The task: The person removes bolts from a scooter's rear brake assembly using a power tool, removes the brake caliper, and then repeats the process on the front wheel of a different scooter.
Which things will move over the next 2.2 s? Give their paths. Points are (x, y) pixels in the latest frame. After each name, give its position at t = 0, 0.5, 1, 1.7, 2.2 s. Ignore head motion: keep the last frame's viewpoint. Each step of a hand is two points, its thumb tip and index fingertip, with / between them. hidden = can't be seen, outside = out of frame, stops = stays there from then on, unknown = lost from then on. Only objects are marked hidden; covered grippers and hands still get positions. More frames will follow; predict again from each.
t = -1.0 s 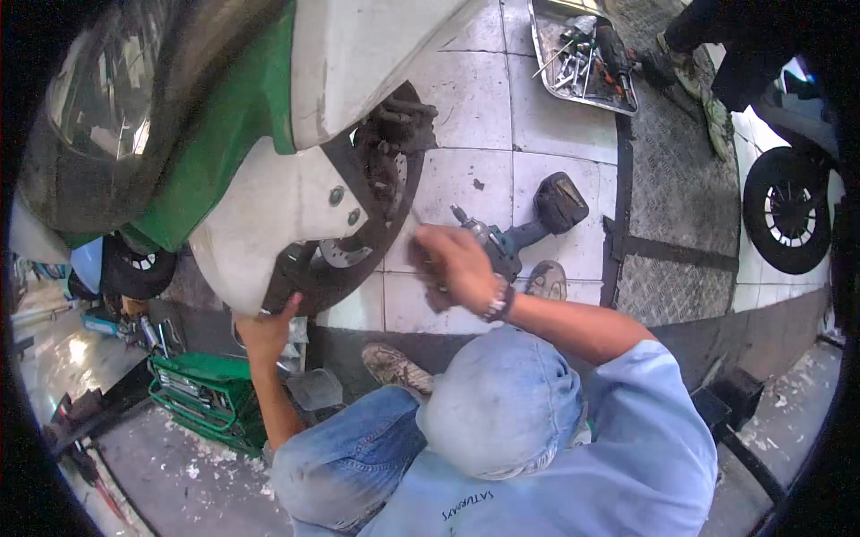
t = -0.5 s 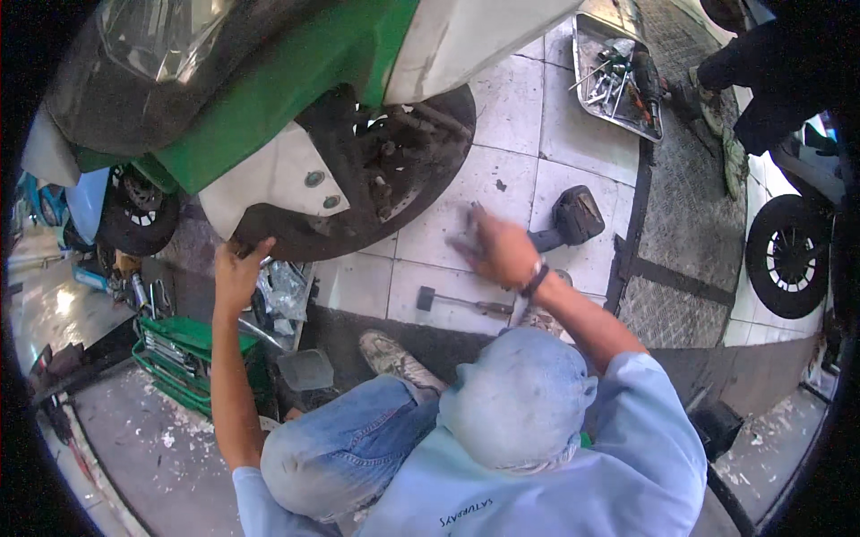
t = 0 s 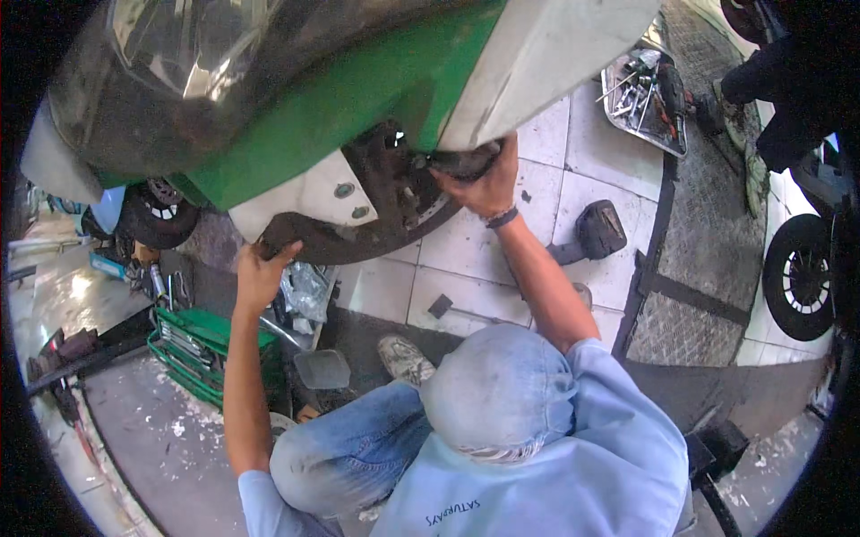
dark metal brake caliper: (464, 161) (503, 160) (490, 196) (489, 198) (494, 193)
left hand: (297, 248)/(288, 237) (297, 247)/(290, 236) (304, 261)/(299, 253) (388, 175)/(457, 131) (399, 181)/(469, 144)
right hand: (434, 171)/(488, 123) (471, 166)/(512, 121) (481, 167)/(473, 168) (528, 157)/(507, 168) (509, 321)/(512, 309)

